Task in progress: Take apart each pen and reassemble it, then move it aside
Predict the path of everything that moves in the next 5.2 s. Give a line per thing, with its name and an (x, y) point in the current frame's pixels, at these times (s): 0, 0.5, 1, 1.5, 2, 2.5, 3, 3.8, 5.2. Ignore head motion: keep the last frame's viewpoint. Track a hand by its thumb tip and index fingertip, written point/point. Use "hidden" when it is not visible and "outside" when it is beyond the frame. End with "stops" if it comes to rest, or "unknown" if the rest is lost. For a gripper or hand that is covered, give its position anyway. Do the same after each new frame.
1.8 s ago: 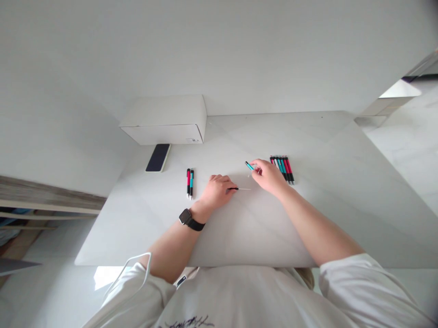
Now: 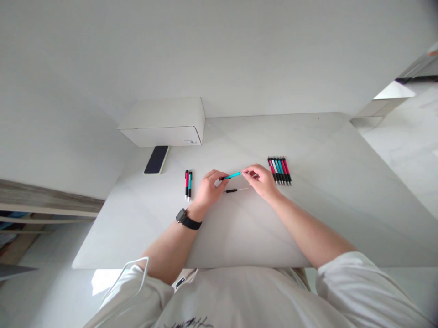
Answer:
teal pen: (231, 176) (233, 178) (237, 179) (254, 165) (250, 170) (248, 172) (240, 178) stops
black pen grip with ink refill: (233, 190) (233, 190) (233, 190) (232, 190) (224, 173) (225, 175) (226, 179) (227, 180) (230, 179)
left hand: (227, 179)/(229, 178) (228, 181)/(230, 179) (233, 184)/(233, 178) (231, 192)/(231, 190) (222, 176)/(222, 174) (222, 178)/(223, 175) (227, 181)/(228, 179) stops
right hand: (244, 173)/(242, 173) (245, 176)/(242, 171) (240, 180)/(239, 177) (255, 166)/(256, 165) (250, 172)/(249, 170) (248, 173)/(246, 171) (244, 180)/(240, 178) stops

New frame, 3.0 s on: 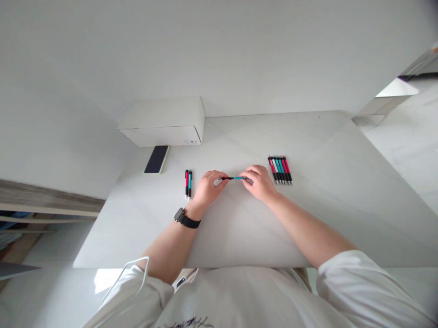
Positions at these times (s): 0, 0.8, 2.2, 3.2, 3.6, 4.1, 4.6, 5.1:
teal pen: (240, 178) (238, 180) (238, 179) (237, 179) (237, 179) (237, 179) (236, 179) (232, 166)
right hand: (244, 179)/(240, 177) (242, 181)/(238, 180) (242, 180)/(238, 178) (242, 180)/(239, 178) (242, 180)/(239, 179) (242, 180)/(239, 179) (241, 180)/(239, 178) (247, 172)/(251, 160)

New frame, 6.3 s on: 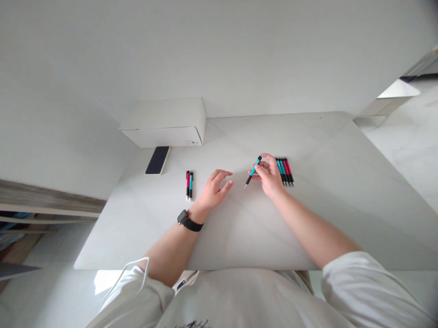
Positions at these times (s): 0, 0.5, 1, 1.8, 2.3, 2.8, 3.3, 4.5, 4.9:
teal pen: (253, 170) (254, 170) (258, 167) (299, 167) (295, 170) stops
teal pen: (191, 186) (191, 186) (191, 186) (191, 186) (191, 186) (191, 186) (191, 189) (235, 176) (235, 175)
left hand: (232, 182)/(233, 176) (231, 183)/(233, 177) (231, 183)/(234, 178) (232, 184)/(235, 180) (232, 184)/(235, 180) (227, 181)/(230, 177) (220, 179)/(216, 169) (227, 180)/(226, 173) (225, 177)/(225, 175)
right hand: (257, 165)/(262, 156) (258, 165)/(263, 156) (261, 162)/(266, 152) (294, 164)/(295, 159) (290, 168)/(290, 163) (291, 163)/(292, 161) (261, 168)/(258, 169) (246, 175)/(247, 175) (249, 172)/(249, 175)

